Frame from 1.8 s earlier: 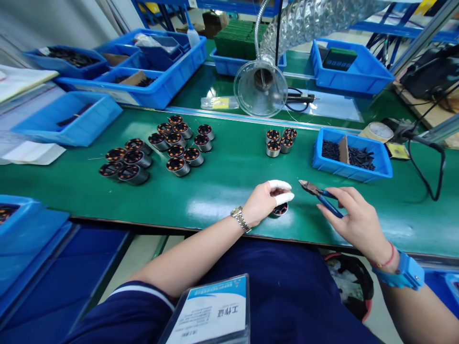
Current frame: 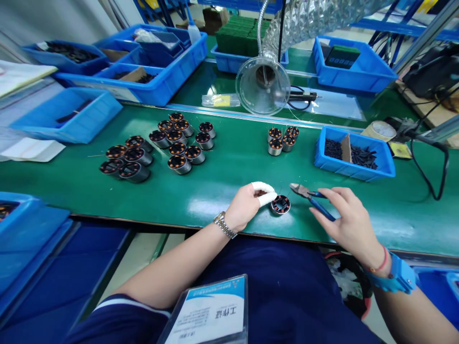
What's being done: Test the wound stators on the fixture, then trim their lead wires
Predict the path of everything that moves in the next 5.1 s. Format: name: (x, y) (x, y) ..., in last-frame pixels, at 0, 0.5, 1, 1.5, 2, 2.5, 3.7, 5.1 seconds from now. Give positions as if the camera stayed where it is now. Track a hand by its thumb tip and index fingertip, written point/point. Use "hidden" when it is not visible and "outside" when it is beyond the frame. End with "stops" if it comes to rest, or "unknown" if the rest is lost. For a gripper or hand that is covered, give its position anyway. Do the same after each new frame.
blue-handled wire cutters: (310, 195) (295, 200) (295, 201) (337, 187) (368, 193) (384, 195) stops
copper-wound stator: (280, 204) (279, 206) (280, 205) (272, 187) (273, 144) (282, 139) stops
copper-wound stator: (179, 164) (179, 164) (179, 164) (179, 164) (179, 164) (179, 164) (251, 199) (276, 215)
left hand: (278, 197)/(274, 194) (280, 197)/(278, 195) (280, 196)/(277, 195) (277, 199)/(273, 180) (283, 156)/(268, 133) (282, 155)/(269, 133) (251, 209)/(252, 203) (280, 229)/(289, 202)
right hand: (314, 209)/(319, 191) (302, 214)/(305, 197) (301, 214)/(304, 198) (334, 203)/(340, 187) (357, 208)/(369, 196) (370, 185)/(374, 172) (348, 157)/(345, 160) (295, 192)/(293, 191)

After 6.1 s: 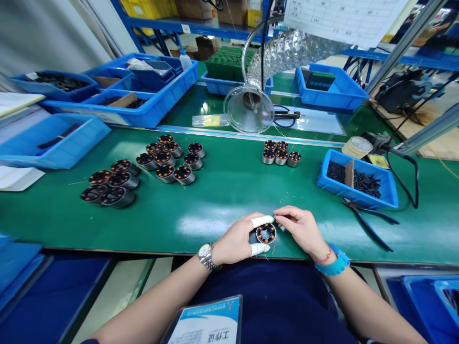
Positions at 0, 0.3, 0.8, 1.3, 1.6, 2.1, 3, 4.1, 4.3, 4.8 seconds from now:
left hand: (268, 248)/(276, 220) (268, 249)/(276, 221) (268, 249)/(272, 216) (271, 251)/(269, 223) (265, 263)/(269, 231) (265, 246)/(271, 227) (266, 249)/(270, 223) (236, 192)/(233, 191) (239, 217)/(239, 212) (236, 197)/(233, 197)
right hand: (276, 218)/(272, 214) (276, 218)/(274, 218) (278, 220)/(272, 215) (270, 220)/(273, 227) (280, 233)/(273, 222) (272, 224)/(278, 237) (275, 238)/(263, 225) (257, 240)/(261, 219) (255, 239)/(263, 221) (256, 235)/(267, 227)

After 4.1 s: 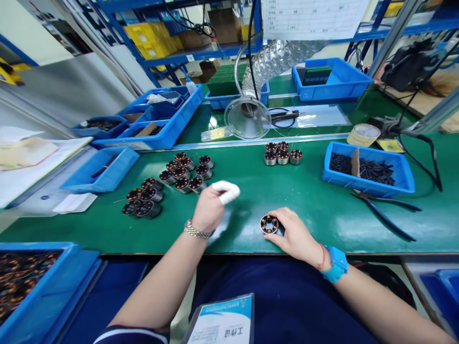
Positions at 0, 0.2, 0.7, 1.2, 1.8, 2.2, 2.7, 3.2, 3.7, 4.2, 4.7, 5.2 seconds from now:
blue-handled wire cutters: (372, 202) (372, 202) (372, 202) (372, 202) (372, 202) (372, 202) (372, 202) (372, 202) (377, 203) (367, 206) (308, 209) (303, 209)
left hand: (239, 193)/(237, 193) (246, 216)/(246, 212) (240, 197)/(238, 198) (248, 204)/(245, 209) (270, 229)/(267, 229) (245, 204)/(242, 206) (255, 211)/(252, 217) (278, 232)/(273, 215) (276, 230)/(276, 202) (280, 223)/(279, 200) (285, 207)/(283, 205) (284, 207)/(284, 207)
right hand: (265, 237)/(267, 217) (263, 237)/(269, 219) (265, 233)/(274, 225) (265, 231)/(275, 224) (270, 233)/(273, 219) (268, 232)/(274, 223) (269, 232)/(275, 223) (320, 224)/(323, 207) (382, 213)/(392, 195) (373, 219)/(382, 201) (317, 223)/(317, 205) (313, 223)/(312, 205)

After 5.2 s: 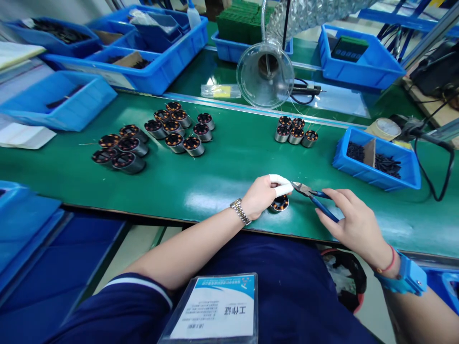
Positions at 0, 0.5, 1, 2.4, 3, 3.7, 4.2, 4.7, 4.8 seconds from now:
blue-handled wire cutters: (312, 195) (314, 194) (302, 196) (293, 198) (294, 200) (351, 196) (352, 195) (368, 201) (368, 201)
copper-wound stator: (279, 203) (279, 202) (278, 202) (278, 202) (278, 203) (264, 150) (274, 128) (279, 124) (279, 124)
left hand: (294, 189)/(294, 189) (296, 190)/(293, 189) (284, 190)/(281, 189) (276, 194)/(274, 193) (279, 194)/(276, 193) (275, 160)/(267, 143) (287, 142)/(271, 121) (215, 146)/(205, 131) (210, 148)/(199, 135)
right hand: (319, 211)/(322, 192) (322, 210)/(324, 194) (311, 211)/(314, 192) (303, 215)/(305, 195) (302, 216)/(305, 197) (346, 207)/(358, 194) (349, 210)/(359, 197) unknown

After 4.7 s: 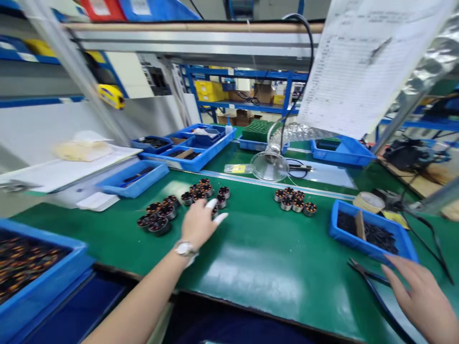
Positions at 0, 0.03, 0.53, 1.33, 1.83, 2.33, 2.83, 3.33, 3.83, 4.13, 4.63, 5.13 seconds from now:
copper-wound stator: (212, 210) (211, 212) (249, 257) (267, 273) (268, 275) stops
left hand: (228, 216)/(222, 203) (224, 217)/(217, 205) (250, 268)/(254, 261) (268, 293)/(272, 261) (268, 292)/(272, 262) (274, 297)/(275, 264) (276, 296)/(279, 266) stops

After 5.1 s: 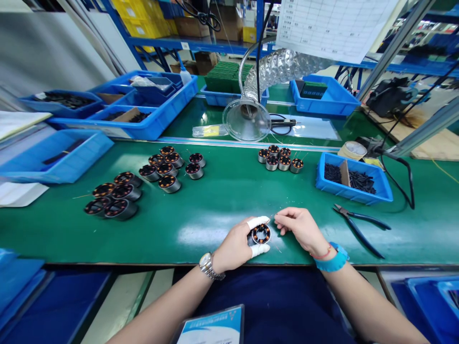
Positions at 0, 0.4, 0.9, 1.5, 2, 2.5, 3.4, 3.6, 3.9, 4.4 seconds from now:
copper-wound stator: (260, 234) (260, 234) (260, 234) (260, 234) (260, 234) (260, 234) (261, 234) (260, 234) (261, 234) (259, 243)
left hand: (269, 248)/(269, 219) (269, 249)/(271, 218) (269, 248)/(269, 220) (269, 248)/(270, 220) (270, 248)/(270, 220) (269, 248)/(270, 221) (269, 248)/(266, 216) (269, 248)/(266, 217) (269, 249)/(264, 222) (267, 264)/(267, 232)
right hand: (275, 217)/(274, 220) (266, 223)/(267, 227) (277, 212)/(279, 212) (276, 213)/(277, 212) (275, 214)/(277, 215) (273, 219)/(273, 219) (274, 219)/(268, 215) (270, 219)/(267, 222) (267, 220)/(272, 225) (279, 241)/(272, 237)

